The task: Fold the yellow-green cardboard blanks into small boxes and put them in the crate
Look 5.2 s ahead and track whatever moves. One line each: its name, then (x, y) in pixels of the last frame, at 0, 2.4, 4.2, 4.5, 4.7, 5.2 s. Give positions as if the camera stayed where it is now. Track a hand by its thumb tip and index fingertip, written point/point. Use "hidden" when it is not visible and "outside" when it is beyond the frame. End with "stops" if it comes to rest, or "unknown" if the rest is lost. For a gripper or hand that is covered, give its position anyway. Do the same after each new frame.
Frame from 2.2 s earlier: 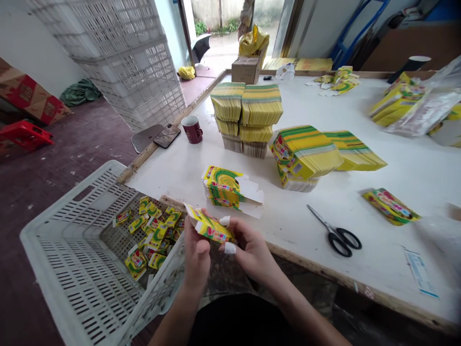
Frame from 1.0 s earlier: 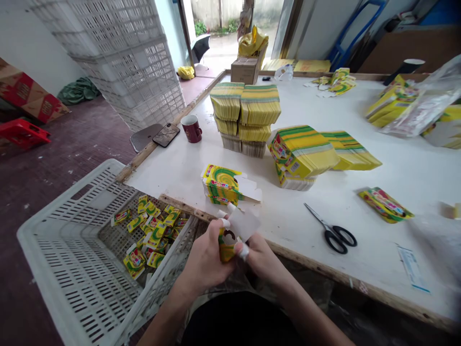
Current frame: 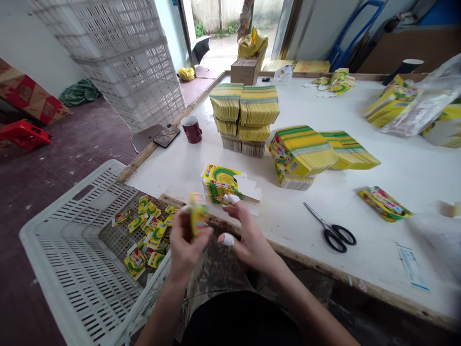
yellow-green cardboard box: (197, 215) (111, 248) stops
yellow-green cardboard box: hidden hidden (186, 228) (204, 224) (208, 230) (224, 229)
left hand: (204, 225)/(193, 209) (229, 250)/(222, 223) (168, 224)/(196, 214) (204, 228)/(204, 216) (202, 223)/(204, 221) (230, 243)/(216, 216)
right hand: (219, 233)/(226, 201) (222, 238)/(215, 215) (206, 255)/(206, 223) (212, 242)/(212, 224) (223, 233)/(215, 228) (232, 227)/(249, 192)

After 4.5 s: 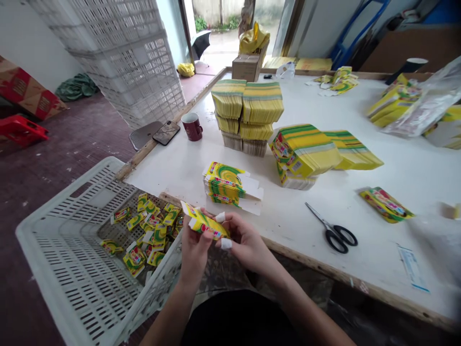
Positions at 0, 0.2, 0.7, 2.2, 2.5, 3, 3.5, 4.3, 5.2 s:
yellow-green cardboard box: (206, 224) (210, 231) (226, 229) (227, 237) (228, 231) (224, 241) (227, 237) hidden hidden
yellow-green cardboard box: hidden hidden hidden hidden hidden hidden hidden (227, 176) (210, 224)
left hand: (206, 228)/(206, 215) (204, 223)/(205, 221) (232, 243)/(218, 216) (232, 254)/(233, 226) (227, 241)/(219, 218) (227, 252)/(225, 223) (230, 252)/(226, 221) (180, 214)/(190, 206) (199, 230)/(203, 214)
right hand: (214, 242)/(214, 224) (225, 233)/(217, 228) (235, 228)/(253, 192) (222, 255)/(217, 215) (235, 231)/(225, 211) (236, 235)/(227, 236) (237, 230)/(234, 238) (244, 191)/(238, 176) (215, 243)/(215, 226)

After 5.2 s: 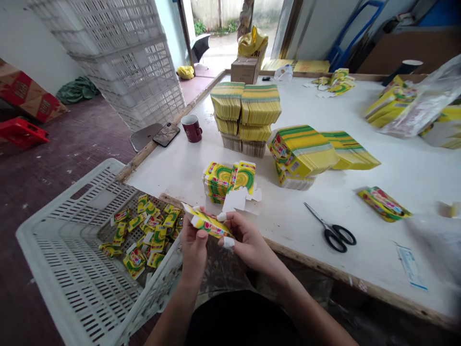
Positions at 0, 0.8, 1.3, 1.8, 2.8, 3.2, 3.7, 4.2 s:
yellow-green cardboard box: (209, 224) (223, 229) (227, 228) (231, 238) (222, 230) (145, 236) hidden hidden
yellow-green cardboard box: (243, 180) (243, 180) (243, 180) (243, 180) (243, 180) (243, 180) (246, 165) (235, 167)
left hand: (198, 230)/(202, 214) (234, 257)/(227, 223) (239, 240)/(217, 210) (236, 245)/(228, 221) (226, 246)/(224, 218) (168, 212)/(182, 208) (202, 217)/(203, 211) (211, 234)/(233, 206)
right hand: (215, 242)/(214, 226) (226, 238)/(220, 243) (238, 220)/(229, 204) (231, 228)/(218, 218) (225, 247)/(220, 228) (239, 193)/(238, 179) (249, 186)/(239, 171) (262, 193)/(250, 196)

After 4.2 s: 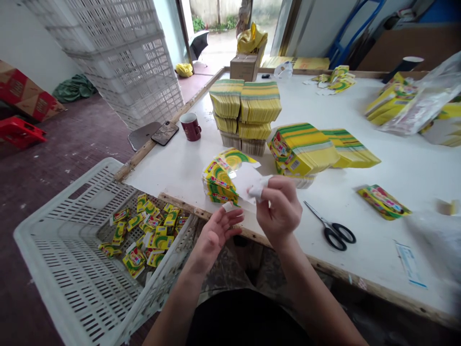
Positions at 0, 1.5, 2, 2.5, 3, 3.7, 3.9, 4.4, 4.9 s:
yellow-green cardboard box: (236, 165) (211, 218) (192, 217) (209, 208) (215, 256) (231, 228) (233, 231) (211, 225) (188, 228)
left hand: (211, 234)/(234, 204) (199, 242)/(218, 208) (179, 216)/(197, 207) unknown
right hand: (263, 191)/(251, 195) (216, 237)/(225, 234) (210, 240)/(217, 229) (224, 222)/(222, 221) (243, 239)/(228, 250) (232, 221)/(221, 207) (233, 215)/(221, 216) (222, 236)/(205, 233) (210, 237)/(193, 239)

